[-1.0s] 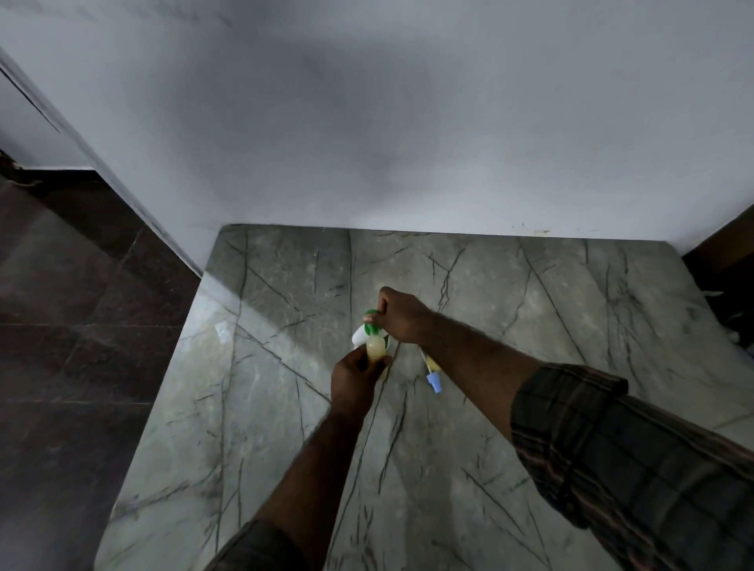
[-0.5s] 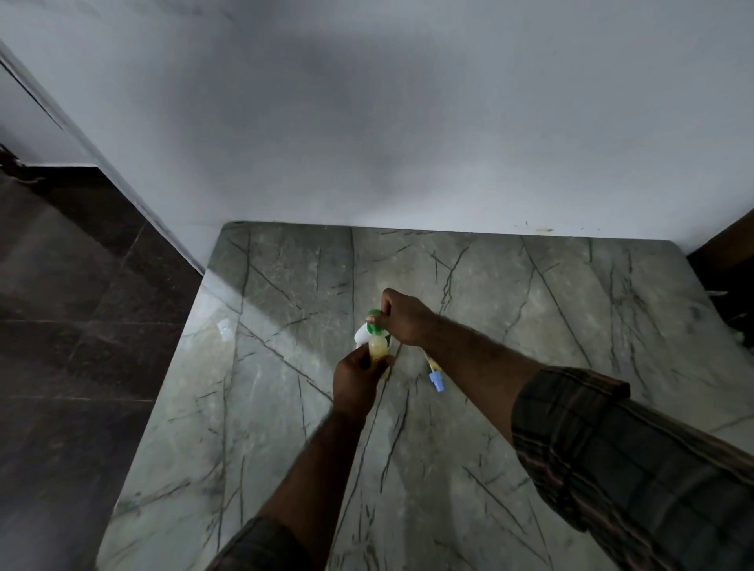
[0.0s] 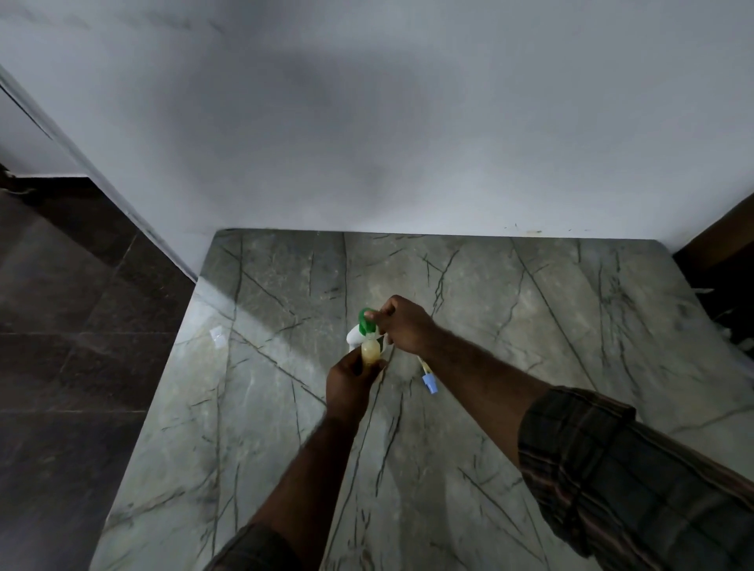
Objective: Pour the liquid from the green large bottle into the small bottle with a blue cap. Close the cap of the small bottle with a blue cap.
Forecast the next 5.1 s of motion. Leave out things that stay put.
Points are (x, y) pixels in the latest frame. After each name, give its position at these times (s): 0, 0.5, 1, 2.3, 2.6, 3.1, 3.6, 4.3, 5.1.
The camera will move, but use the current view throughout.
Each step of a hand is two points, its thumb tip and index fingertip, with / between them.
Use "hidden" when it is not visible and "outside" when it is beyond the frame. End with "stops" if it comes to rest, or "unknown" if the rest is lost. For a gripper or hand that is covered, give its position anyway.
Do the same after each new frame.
small clear bottle of yellow liquid: (371, 352) (370, 350) (369, 351) (383, 362) (390, 367) (395, 370) (400, 375) (405, 384) (413, 387)
blue spray cap with dip tube: (430, 384) (430, 384) (430, 378) (459, 322) (446, 314) (436, 309) (408, 354) (412, 368) (419, 373)
left hand: (384, 362)/(376, 348) (384, 359)/(377, 347) (383, 360)/(376, 348) (399, 372)/(389, 359) (406, 378)/(398, 362) (411, 384)/(396, 361) (414, 388)/(405, 370) (417, 396)/(409, 377) (426, 397)/(421, 377)
right hand: (365, 311)/(382, 320) (447, 351)/(445, 369) (425, 377)/(437, 381) (449, 324)/(447, 323) (434, 316)/(438, 321) (422, 316)/(431, 316) (412, 362)/(398, 352) (414, 380)/(407, 374) (413, 368)/(418, 360)

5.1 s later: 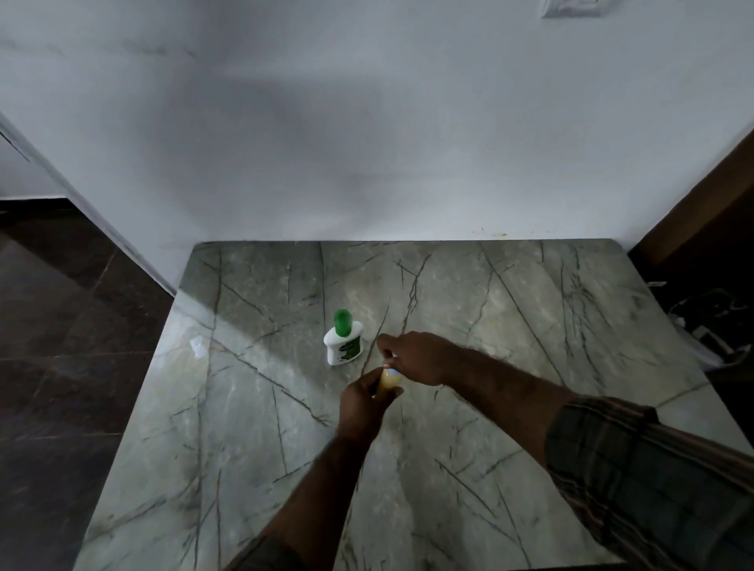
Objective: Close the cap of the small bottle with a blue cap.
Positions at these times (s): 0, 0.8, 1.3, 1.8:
small clear bottle of yellow liquid: (388, 381) (418, 379) (450, 355) (452, 351)
blue spray cap with dip tube: (391, 367) (428, 364) (457, 345) (458, 341)
left hand: (400, 390)/(395, 372) (426, 393)/(422, 369) (393, 393)/(379, 375) (393, 394)/(380, 379)
right hand: (385, 362)/(391, 355) (410, 376)/(422, 372) (448, 353)/(452, 351) (452, 351)/(454, 346)

